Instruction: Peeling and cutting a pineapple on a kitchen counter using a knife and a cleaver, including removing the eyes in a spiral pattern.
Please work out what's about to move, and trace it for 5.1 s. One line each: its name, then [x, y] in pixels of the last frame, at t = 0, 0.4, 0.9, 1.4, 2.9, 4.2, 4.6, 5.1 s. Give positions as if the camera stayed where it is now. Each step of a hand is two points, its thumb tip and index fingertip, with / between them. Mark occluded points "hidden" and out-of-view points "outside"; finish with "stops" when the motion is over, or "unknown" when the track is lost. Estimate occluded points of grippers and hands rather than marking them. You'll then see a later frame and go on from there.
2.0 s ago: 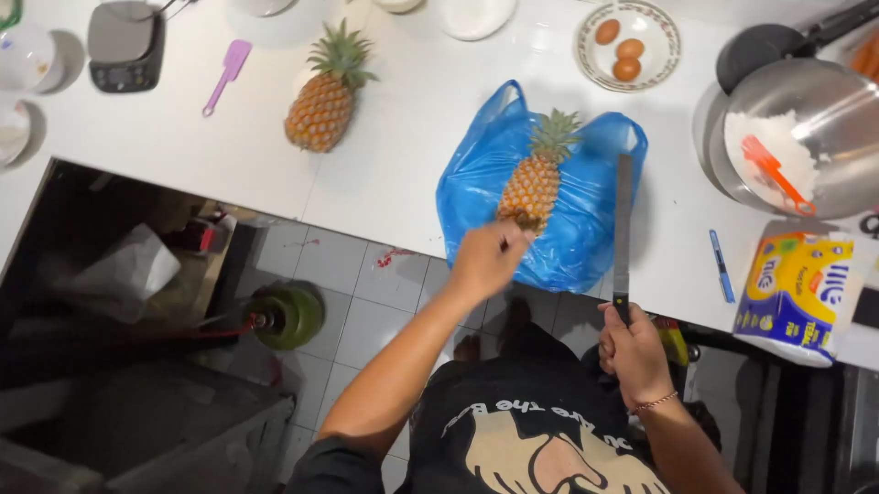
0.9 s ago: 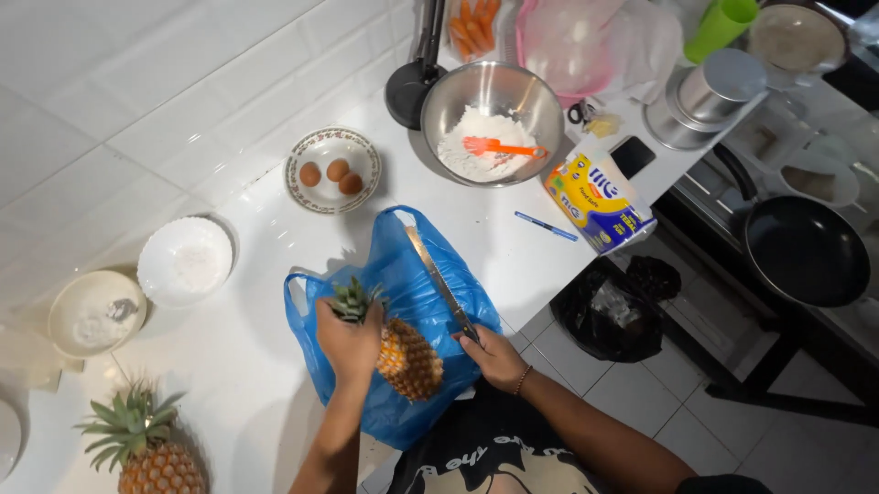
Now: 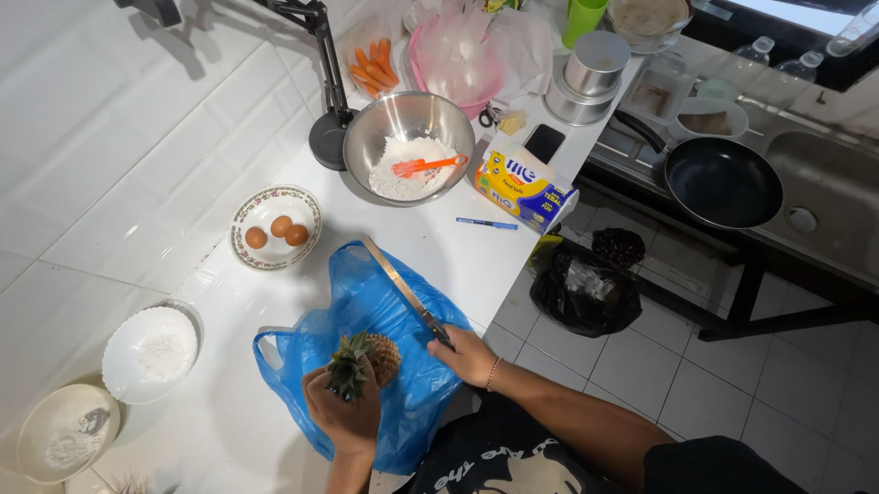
pineapple with leafy crown: [368, 361] [362, 358] [357, 359] [363, 361] [346, 380] [344, 366] [346, 373] [350, 372]
long serrated knife with black handle: [408, 295] [370, 286] [366, 283] [369, 284] [350, 394] [327, 342] [356, 369] [354, 360]
left hand: [363, 360]/[335, 377] [389, 389]/[321, 368] [387, 373]/[356, 333] [367, 358]/[341, 324] [317, 371]/[310, 380] [331, 348]/[327, 354] [326, 352]/[327, 358] [336, 358]/[332, 363]
right hand: [428, 344]/[438, 353] [366, 387]/[369, 331] [373, 374]/[372, 333] [371, 376]/[395, 350] [390, 442]/[398, 446] [368, 390]/[388, 396] [383, 407]/[400, 413] [377, 381]/[395, 395]

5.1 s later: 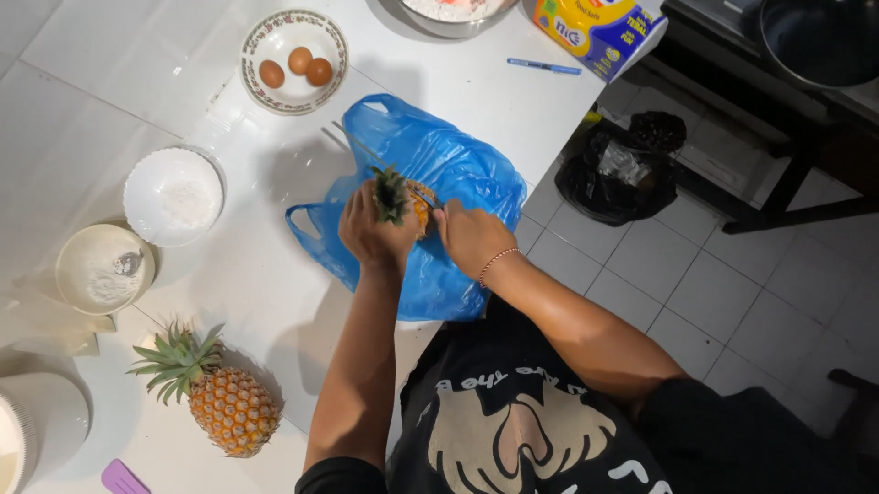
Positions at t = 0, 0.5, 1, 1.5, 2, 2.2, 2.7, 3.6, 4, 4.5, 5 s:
pineapple with leafy crown: [405, 204] [419, 211] [418, 209] [418, 208] [419, 203] [418, 204] [422, 205] stops
long serrated knife with black handle: [411, 189] [430, 198] [438, 219] [418, 193] [434, 203] [425, 190] [426, 190] [425, 182] [442, 202] [432, 189] [437, 191]
left hand: [390, 187]/[385, 194] [401, 195]/[396, 203] [397, 187]/[393, 202] [406, 189]/[387, 180] [399, 175]/[402, 197] [399, 178]/[404, 193] [400, 180]/[409, 204] [405, 170]/[410, 198] [408, 167]/[402, 179] [408, 178]/[389, 175] [407, 174]/[399, 180]
right hand: [438, 211]/[454, 231] [456, 225]/[473, 253] [462, 238]/[474, 265] [451, 223]/[464, 251] [469, 226]/[478, 257] [454, 211]/[461, 243] [454, 212]/[464, 245] [457, 211]/[465, 242] [467, 231]/[480, 263] [463, 220]/[469, 248] [466, 221]/[472, 250]

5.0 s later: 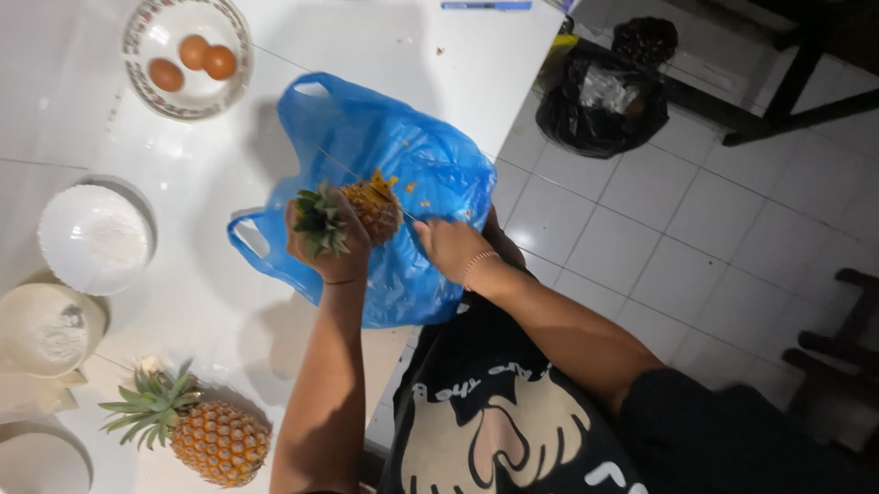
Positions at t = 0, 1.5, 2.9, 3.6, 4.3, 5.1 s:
pineapple with leafy crown: [360, 215] [324, 243] [324, 253] [341, 250] [331, 248] [322, 243]
long serrated knife with black handle: [376, 191] [402, 227] [369, 215] [361, 212] [351, 202] [358, 200]
left hand: [327, 188]/[320, 196] [242, 251]/[271, 251] [265, 275]/[280, 272] [275, 276]/[284, 270] [258, 270]/[272, 278] [252, 265]/[266, 270]
right hand: [414, 222]/[431, 246] [443, 261]/[463, 283] [403, 272]/[427, 271] [398, 263]/[421, 259] [386, 252]/[410, 245] [393, 256]/[416, 235]

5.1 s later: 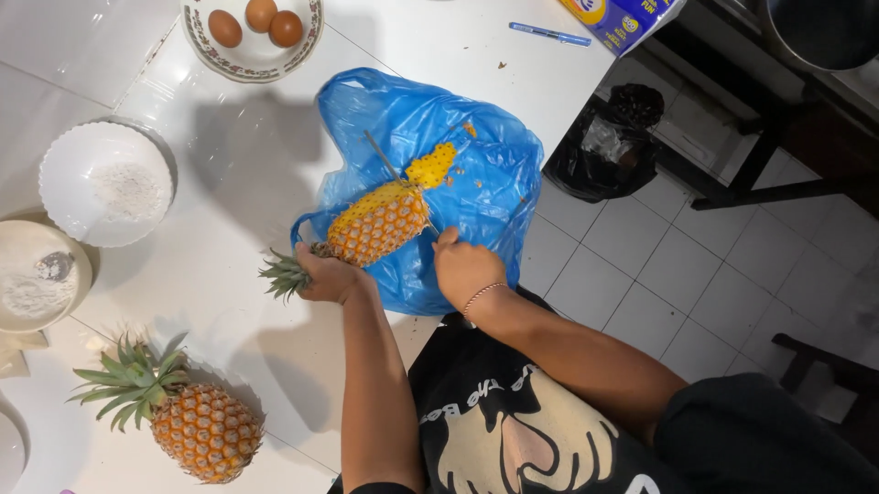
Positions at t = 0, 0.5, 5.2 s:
long serrated knife with black handle: [408, 191] [413, 191] [477, 104]
right hand: [435, 251]/[458, 235] [451, 258]/[459, 244] [656, 223]/[670, 220]

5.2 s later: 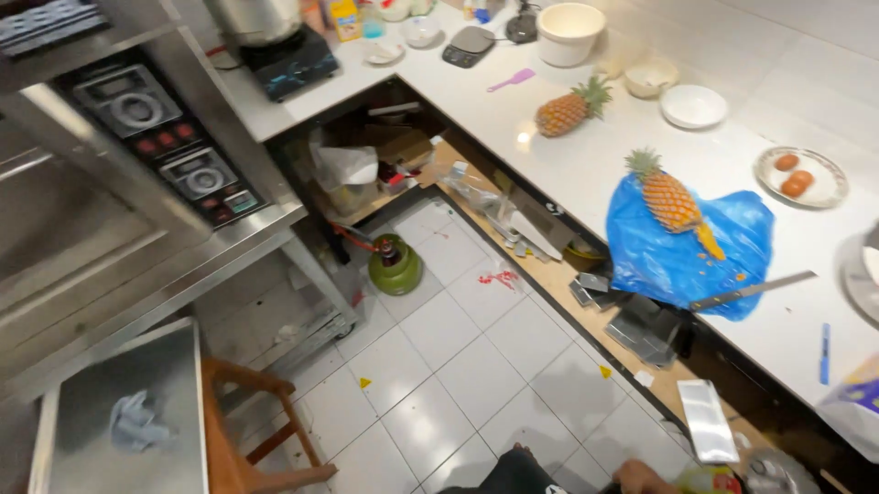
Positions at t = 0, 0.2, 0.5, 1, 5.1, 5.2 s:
right hand: [619, 464]/[624, 476] [628, 427]/[630, 434] outside outside [853, 244]/[834, 261] [780, 215]/[761, 227]

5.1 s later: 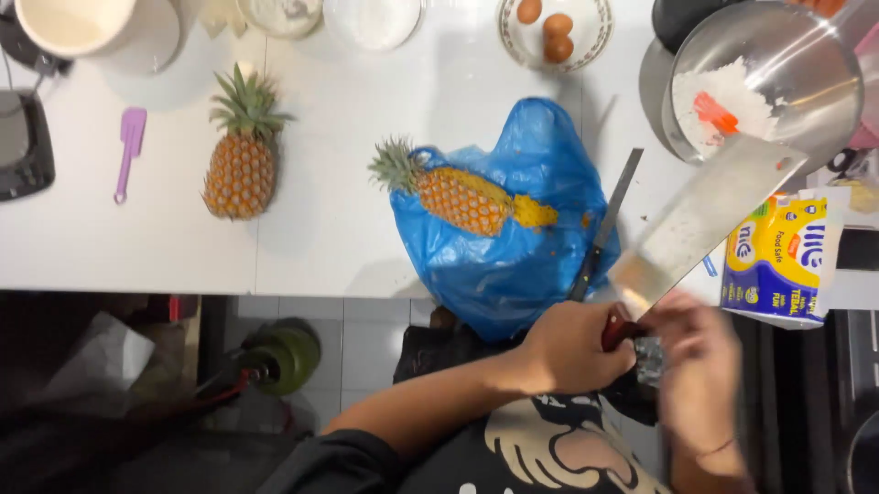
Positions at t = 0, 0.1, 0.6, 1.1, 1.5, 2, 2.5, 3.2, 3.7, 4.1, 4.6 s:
pineapple with leafy crown: [457, 198] [457, 198] [465, 194] [463, 190] [464, 189] [452, 202] [463, 191] [460, 190] [432, 166] [472, 199] [489, 211]
wide steel cleaver: [700, 226] [684, 229] [561, 203] [512, 199] [514, 193] [504, 188] [515, 194] [524, 203] [537, 221] [539, 244] [519, 237]
left hand: [628, 346]/[611, 343] [602, 360]/[600, 340] [421, 217]/[435, 153] [420, 187]/[426, 165] [424, 190]/[428, 164] [423, 176]/[422, 167] [417, 177]/[423, 164] [413, 184]/[415, 160] [380, 142]/[376, 131] [453, 161]/[446, 170] [480, 242]/[515, 186]
right hand: [717, 332]/[688, 288] [613, 330]/[593, 306] [545, 261]/[550, 281] [486, 254]/[496, 264] [495, 254]/[518, 246] [492, 237]/[516, 229] [494, 248]/[516, 248] [496, 250]/[512, 256] [513, 269]/[529, 269] [517, 291]/[529, 290] [502, 293]/[511, 294]

